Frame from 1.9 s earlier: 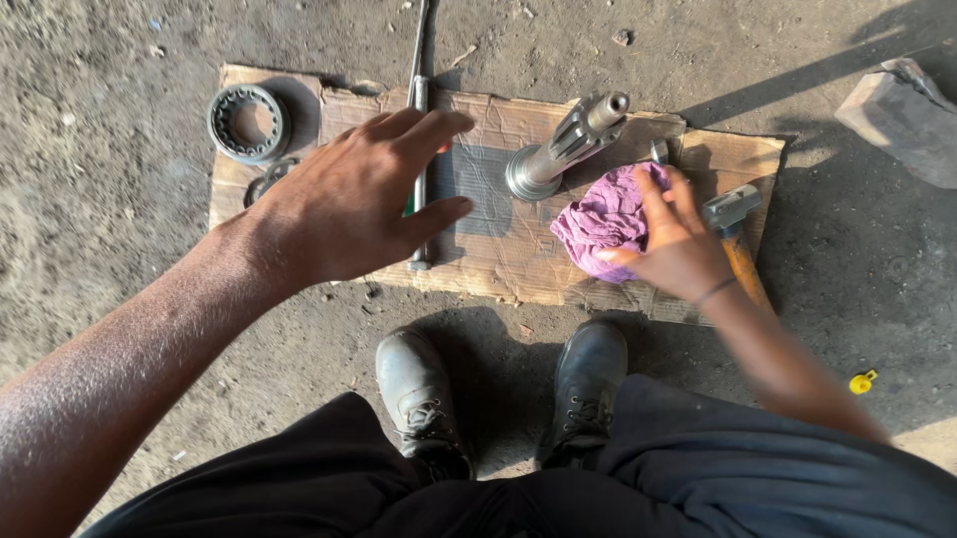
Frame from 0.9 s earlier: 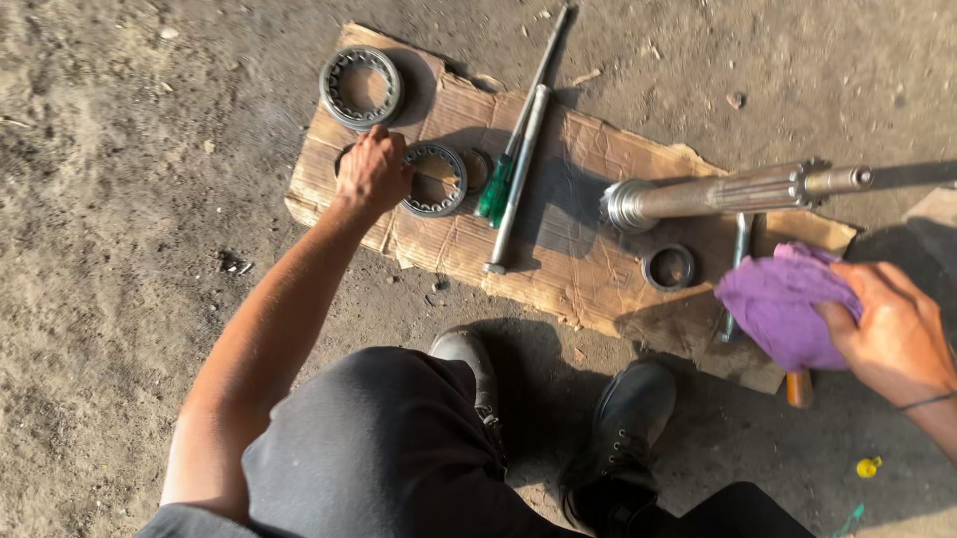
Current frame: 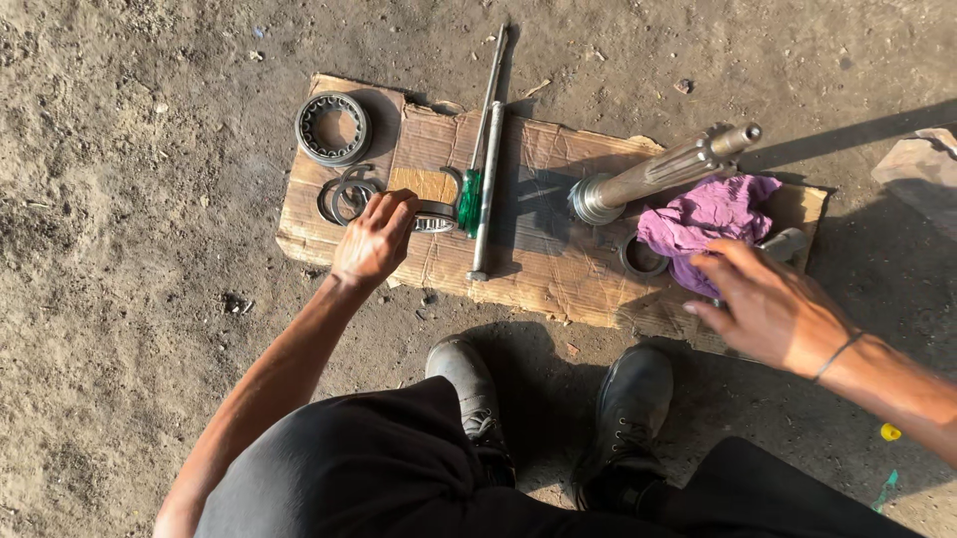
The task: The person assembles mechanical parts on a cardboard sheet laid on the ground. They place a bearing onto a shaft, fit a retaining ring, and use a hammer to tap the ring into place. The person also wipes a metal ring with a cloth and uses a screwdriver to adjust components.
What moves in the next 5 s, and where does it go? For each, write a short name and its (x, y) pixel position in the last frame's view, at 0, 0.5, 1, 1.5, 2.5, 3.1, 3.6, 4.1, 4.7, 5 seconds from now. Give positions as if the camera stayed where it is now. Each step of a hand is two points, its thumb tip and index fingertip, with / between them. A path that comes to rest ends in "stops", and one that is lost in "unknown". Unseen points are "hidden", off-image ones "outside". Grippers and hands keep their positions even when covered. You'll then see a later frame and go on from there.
steel roller bearing: (420, 215) (571, 282) (735, 251) (803, 184) (649, 174) (586, 187) (584, 180) (611, 182) hidden hidden
left hand: (409, 219)/(416, 201) (542, 250)/(553, 225) (679, 209)/(692, 163) (729, 144)/(731, 96) (609, 137)/(612, 130) (555, 172)/(570, 163) (558, 165)/(568, 160) (608, 171)/(671, 89) (719, 148)/(687, 174) (724, 150)/(699, 171)
right hand: (692, 310)/(695, 260) (644, 345)/(633, 286) (773, 287)/(750, 270) (834, 197)/(808, 190) (685, 177)/(662, 181) (618, 207)/(610, 220) (621, 217)/(610, 229) (643, 210)/(630, 176) (598, 245)/(595, 240) (583, 276)/(579, 275)

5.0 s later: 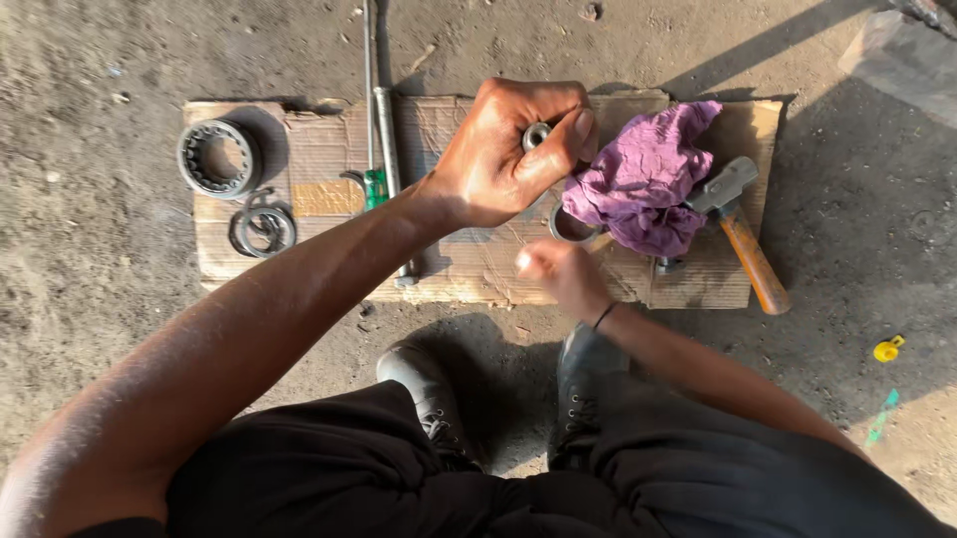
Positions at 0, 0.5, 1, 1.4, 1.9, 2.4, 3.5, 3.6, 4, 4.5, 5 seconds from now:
flat metal retaining ring: (266, 230) (266, 230) (266, 230) (266, 230) (266, 230) (266, 230) (266, 230) (266, 230) (266, 230) (266, 230) (255, 255)
left hand: (580, 126)/(566, 153) (577, 135)/(561, 152) (570, 131)/(562, 153) (575, 133)/(564, 149) (583, 126)/(570, 149) (463, 168)/(464, 171) (467, 167)/(467, 167) (467, 168)/(466, 168) (458, 155)/(446, 153) (292, 241)/(282, 236) (252, 267)/(240, 272)
right hand: (523, 260)/(521, 259) (533, 213)/(561, 162) (558, 181)/(556, 181) (556, 184)/(557, 187) (558, 184)/(557, 185) (554, 175)/(550, 177) (553, 172)/(550, 171) (553, 171)/(549, 172) (543, 201)/(551, 210) (582, 238)/(594, 227) (605, 240)/(609, 229)

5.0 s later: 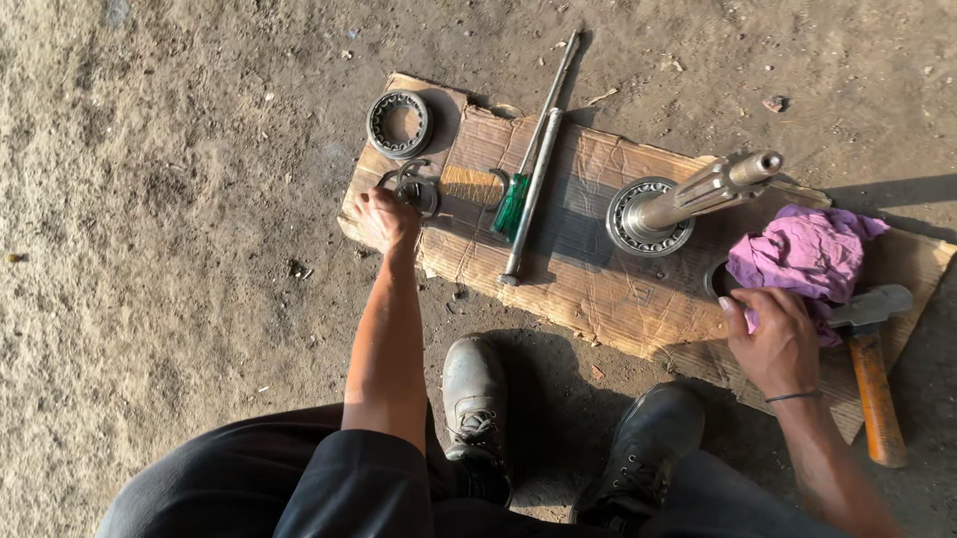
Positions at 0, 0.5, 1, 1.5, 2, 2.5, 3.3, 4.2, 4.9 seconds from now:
flat metal retaining ring: (404, 193) (484, 176) (637, 308) (646, 306) (655, 299) (697, 274) (677, 216) (685, 223) (685, 222)
left hand: (400, 200)/(389, 200) (496, 171)/(496, 158) (622, 267)/(622, 273) (619, 257)/(613, 269) (614, 256)/(625, 250) (654, 231)/(668, 217) (663, 182)/(669, 182) (662, 198)/(656, 182) (661, 207)/(670, 179)
right hand: (730, 303)/(738, 294) (672, 310)/(666, 296) (698, 314)/(667, 303) (708, 310)/(676, 300) (696, 318)/(702, 298) (738, 298)/(754, 278) (710, 232)/(712, 218) (704, 230)/(713, 226) (669, 245)/(699, 202)

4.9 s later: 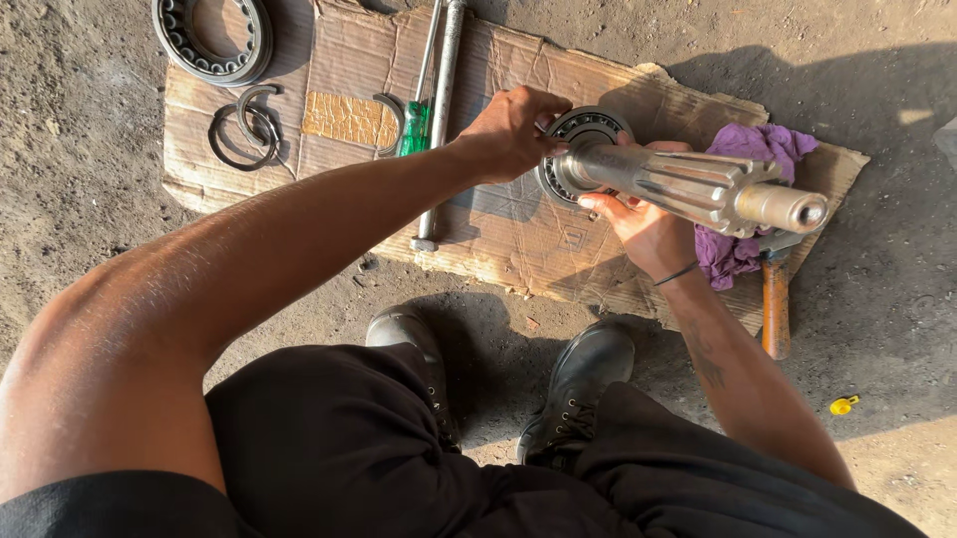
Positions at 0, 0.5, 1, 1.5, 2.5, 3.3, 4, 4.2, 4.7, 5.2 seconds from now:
steel roller bearing: (586, 157) (592, 168) (596, 157) (589, 155) (585, 160) (590, 152) (573, 158) (563, 155) (561, 143) (557, 130)
left hand: (565, 149)/(570, 108) (567, 164)/(607, 103) (569, 167)/(586, 144) (562, 197)/(596, 141) (506, 181)/(512, 136) (501, 177)/(508, 128) (522, 149)/(524, 109) (544, 75)/(545, 48) outside (550, 101)/(580, 81)
right hand: (580, 204)/(612, 150) (580, 199)/(613, 143) (577, 185)/(613, 132) (578, 196)/(613, 142) (588, 192)/(614, 140) (584, 191)/(614, 135) (572, 198)/(604, 131) (601, 216)/(619, 153) (550, 184)/(594, 123) (542, 167)/(587, 106)

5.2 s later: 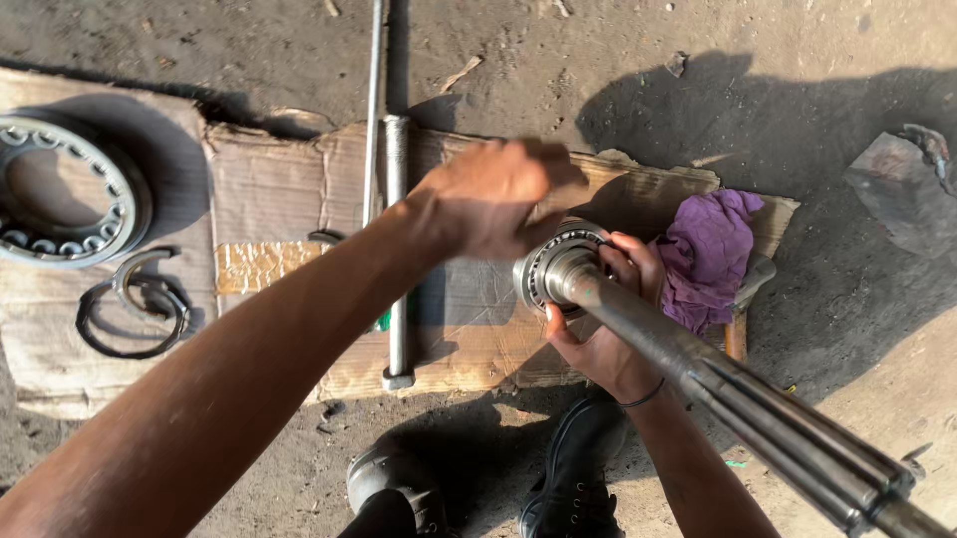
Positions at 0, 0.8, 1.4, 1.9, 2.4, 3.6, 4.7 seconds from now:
left hand: (544, 223)/(567, 188) (530, 261)/(540, 235) (534, 253)/(549, 225) (539, 249)/(534, 222) (528, 234)/(518, 179) (531, 235)/(533, 139) (519, 220)/(508, 199)
right hand: (547, 304)/(602, 248) (560, 320)/(573, 275) (538, 315)/(591, 275) (654, 258)/(611, 241) (612, 265)/(616, 220) (659, 227)/(645, 197) (577, 225)/(573, 222)

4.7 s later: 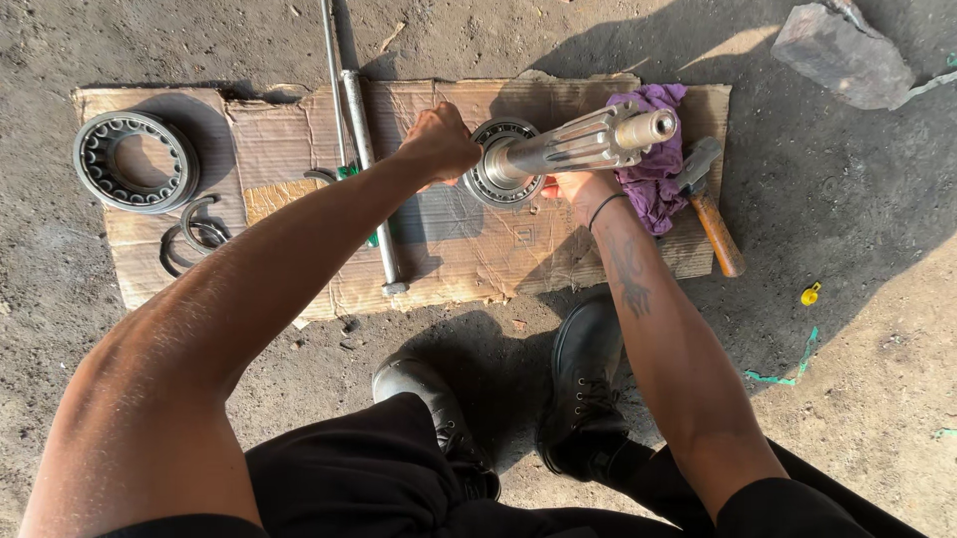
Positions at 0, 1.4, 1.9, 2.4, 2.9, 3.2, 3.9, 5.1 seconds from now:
purple cloth rag: (655, 167) (655, 167) (655, 167) (655, 167) (655, 167) (655, 167) (655, 167) (638, 134)
left hand: (468, 149)/(459, 138) (478, 149)/(462, 143) (479, 148)/(459, 142) (479, 148)/(457, 138) (475, 149)/(455, 137) (477, 147)/(457, 140) (474, 139)/(457, 135) (456, 141)/(471, 93)
right hand: (535, 156)/(535, 158) (542, 161)/(543, 163) (545, 166)/(545, 158) (540, 162)/(540, 157) (540, 161)/(539, 157) (539, 161)/(538, 158) (530, 150)/(534, 154) (639, 147)/(649, 102)

